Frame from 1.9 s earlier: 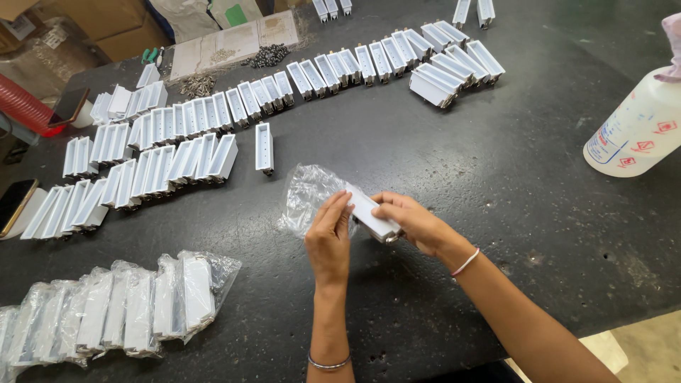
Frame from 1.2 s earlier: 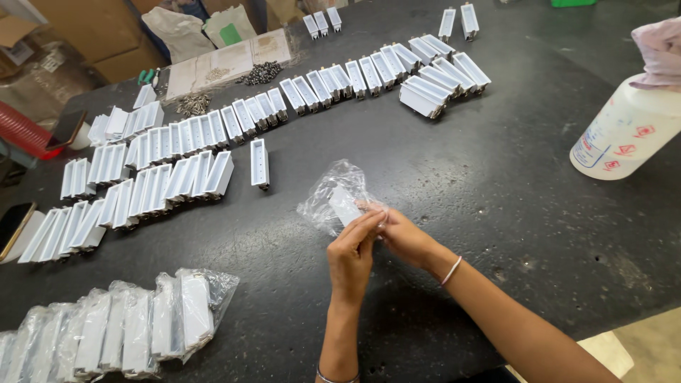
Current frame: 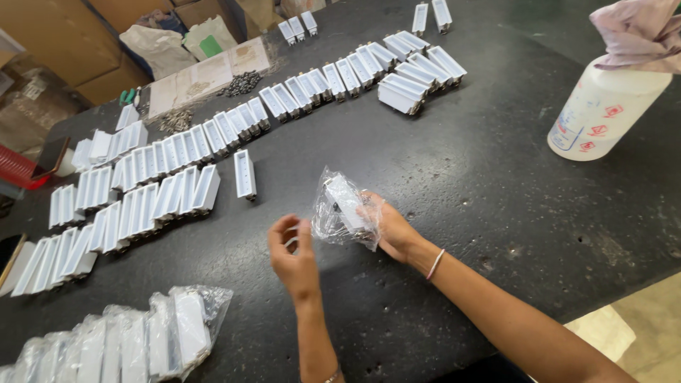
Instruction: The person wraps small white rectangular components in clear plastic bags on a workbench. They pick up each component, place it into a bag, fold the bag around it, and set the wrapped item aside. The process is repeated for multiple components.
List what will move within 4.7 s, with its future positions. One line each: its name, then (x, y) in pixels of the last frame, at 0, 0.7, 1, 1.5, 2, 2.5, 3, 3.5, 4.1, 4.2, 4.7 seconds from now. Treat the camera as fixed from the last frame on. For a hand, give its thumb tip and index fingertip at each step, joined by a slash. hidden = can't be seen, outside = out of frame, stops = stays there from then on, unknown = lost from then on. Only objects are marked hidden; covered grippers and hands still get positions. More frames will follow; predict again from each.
white rectangular component: (349, 204) (305, 236) (294, 235) (349, 245) (349, 271) (349, 269) (358, 254) (354, 280) (352, 276) stops
clear plastic bag: (343, 209) (308, 219) (297, 215) (343, 232) (341, 259) (334, 263) (346, 246) (353, 267) stops
left hand: (313, 225)/(305, 221) (304, 228)/(292, 217) (290, 232)/(283, 220) (338, 245)/(323, 218) (333, 229)/(328, 231) (289, 234)/(290, 231) (331, 242)/(337, 224) (353, 239)/(351, 228) (346, 229)/(356, 223) (342, 227)/(354, 224) (342, 223)/(350, 222)
right hand: (358, 207)/(351, 194) (357, 208)/(347, 201) (337, 241)/(339, 213) (354, 212)/(349, 198) (346, 227)/(340, 224) (346, 223)/(340, 220) (355, 212)/(350, 207) (351, 228)/(349, 219) (358, 209)/(353, 213) (359, 208)/(354, 215) (357, 217)/(359, 223)

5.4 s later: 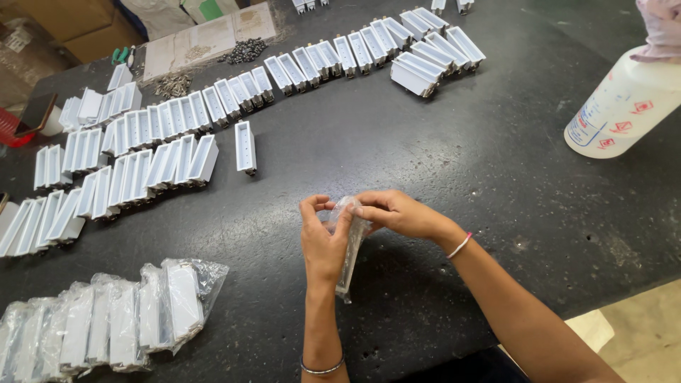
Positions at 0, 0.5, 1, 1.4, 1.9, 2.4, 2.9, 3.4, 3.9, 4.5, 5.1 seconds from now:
white rectangular component: (349, 253) (347, 227) (357, 222) (357, 224) (350, 225) (343, 222) (343, 236) (331, 245) (328, 252) (333, 235) (336, 254)
clear plastic bag: (349, 243) (347, 219) (360, 216) (359, 217) (351, 218) (343, 214) (341, 225) (332, 236) (331, 243) (336, 226) (337, 245)
left hand: (351, 206)/(329, 198) (363, 234)/(334, 192) (368, 240)/(350, 187) (373, 232)/(345, 194) (370, 226)/(342, 200) (366, 219)/(332, 199) (356, 218)/(343, 205) (324, 214)/(318, 204) (315, 207)/(312, 198) (329, 211)/(322, 195) (338, 210)/(327, 197)
right hand: (358, 212)/(347, 210) (360, 200)/(354, 198) (370, 197)/(363, 196) (366, 194)/(369, 192) (368, 198)/(360, 200) (351, 220)/(356, 187) (358, 215)/(347, 194) (346, 233)/(335, 212) (343, 230)/(333, 211) (338, 224)/(340, 200) (343, 225)/(336, 212)

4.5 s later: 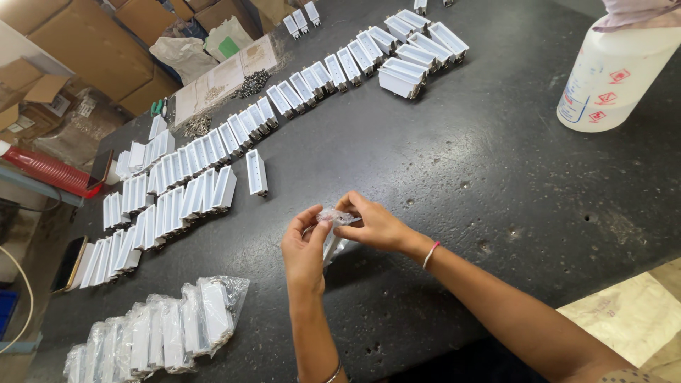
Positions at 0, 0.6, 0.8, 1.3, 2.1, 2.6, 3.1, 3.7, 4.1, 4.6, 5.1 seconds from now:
white rectangular component: (332, 243) (336, 260) (344, 263) (350, 265) (347, 246) (323, 237) (325, 240) (327, 239) (328, 238) (334, 225) (335, 216)
clear plastic bag: (334, 234) (336, 251) (344, 255) (351, 259) (345, 241) (320, 236) (321, 240) (323, 239) (324, 238) (330, 225) (332, 214)
left hand: (324, 222)/(318, 207) (332, 219)/(322, 209) (332, 221)/(325, 217) (335, 220)/(331, 214) (330, 230)/(330, 208) (303, 236)/(304, 223) (299, 239)/(300, 228) (299, 239)/(298, 231) (298, 234)/(296, 231) (307, 241)/(306, 224) (312, 221)/(307, 207)
right hand: (334, 233)/(337, 209) (339, 232)/(333, 221) (338, 234)/(333, 224) (337, 231)/(335, 222) (334, 237)/(331, 202) (331, 244)/(323, 228) (329, 246)/(327, 231) (331, 255)/(331, 233) (329, 252)/(332, 231) (328, 240)/(333, 226) (331, 229)/(336, 219)

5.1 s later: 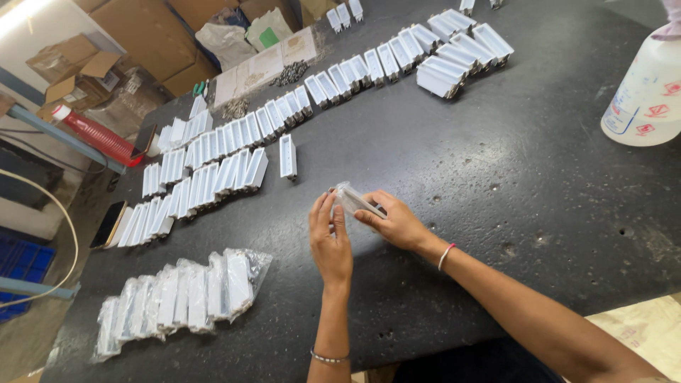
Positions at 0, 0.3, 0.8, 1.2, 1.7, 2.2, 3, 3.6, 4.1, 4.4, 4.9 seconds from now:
white rectangular component: (360, 204) (360, 206) (365, 213) (356, 214) (346, 205) (259, 255) (271, 263) (287, 261) (288, 277) stops
clear plastic bag: (356, 202) (357, 203) (359, 210) (352, 212) (342, 203) (258, 251) (272, 260) (287, 260) (293, 276) stops
bagged white component: (239, 282) (239, 282) (239, 282) (239, 282) (239, 282) (239, 282) (239, 282) (239, 282) (257, 268) (257, 273) (235, 265)
left hand: (338, 206)/(334, 192) (337, 200)/(337, 197) (338, 198)/(339, 192) (346, 201)/(346, 191) (354, 194)/(338, 184) (288, 245)/(254, 236) (300, 253)/(268, 235) (318, 243)/(287, 232) (276, 270)/(253, 270) (271, 269)/(256, 275) (257, 268)/(246, 267)
right hand: (354, 216)/(360, 208) (354, 217)/(361, 209) (363, 211)/(364, 206) (368, 204)/(362, 208) (378, 218)/(372, 207) (372, 223)/(367, 215) (374, 226)/(370, 219) stops

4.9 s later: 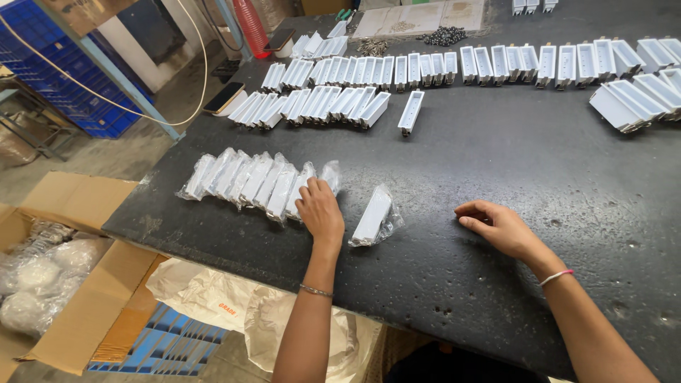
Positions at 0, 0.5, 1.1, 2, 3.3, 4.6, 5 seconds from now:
bagged white component: (326, 183) (332, 187) (475, 187) (468, 210) (482, 195) (315, 191) (286, 180)
bunch of bagged white components: (248, 181) (248, 181) (248, 181) (248, 181) (248, 181) (244, 179) (222, 171)
left hand: (334, 197)/(326, 190) (341, 193)/(320, 178) (470, 206)/(468, 172) (482, 198)/(475, 194) (486, 202)/(478, 183) (324, 194)/(310, 172) (295, 178)/(279, 157)
right hand: (462, 221)/(457, 211) (460, 222)/(456, 213) (493, 188)/(494, 165) (489, 203)/(490, 191) (505, 203)/(499, 192) (490, 204)/(486, 190) (491, 207)/(485, 196)

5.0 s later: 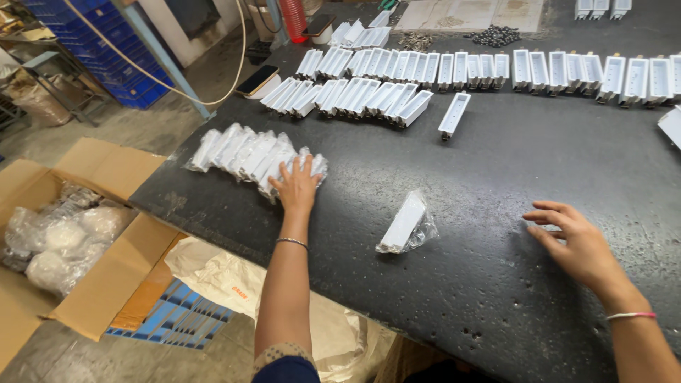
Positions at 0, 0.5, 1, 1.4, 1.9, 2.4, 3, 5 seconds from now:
white rectangular component: (402, 223) (410, 218) (353, 199) (322, 184) stops
clear plastic bag: (410, 224) (416, 219) (356, 197) (323, 183) stops
pair of white rectangular components: (409, 105) (409, 105) (409, 105) (409, 105) (409, 105) (411, 103) (428, 109) hidden
left hand: (323, 172)/(309, 149) (414, 237)/(400, 198) (360, 206)/(358, 200) (343, 188)/(333, 184) (413, 149)/(395, 130) (417, 104)/(415, 91) (439, 112)/(430, 108) outside
right hand: (532, 230)/(526, 216) (521, 236)/(515, 223) (520, 234)/(514, 221) (522, 234)/(515, 222) (502, 229)/(500, 222) (506, 225)/(505, 222) (505, 224)/(504, 221) unknown

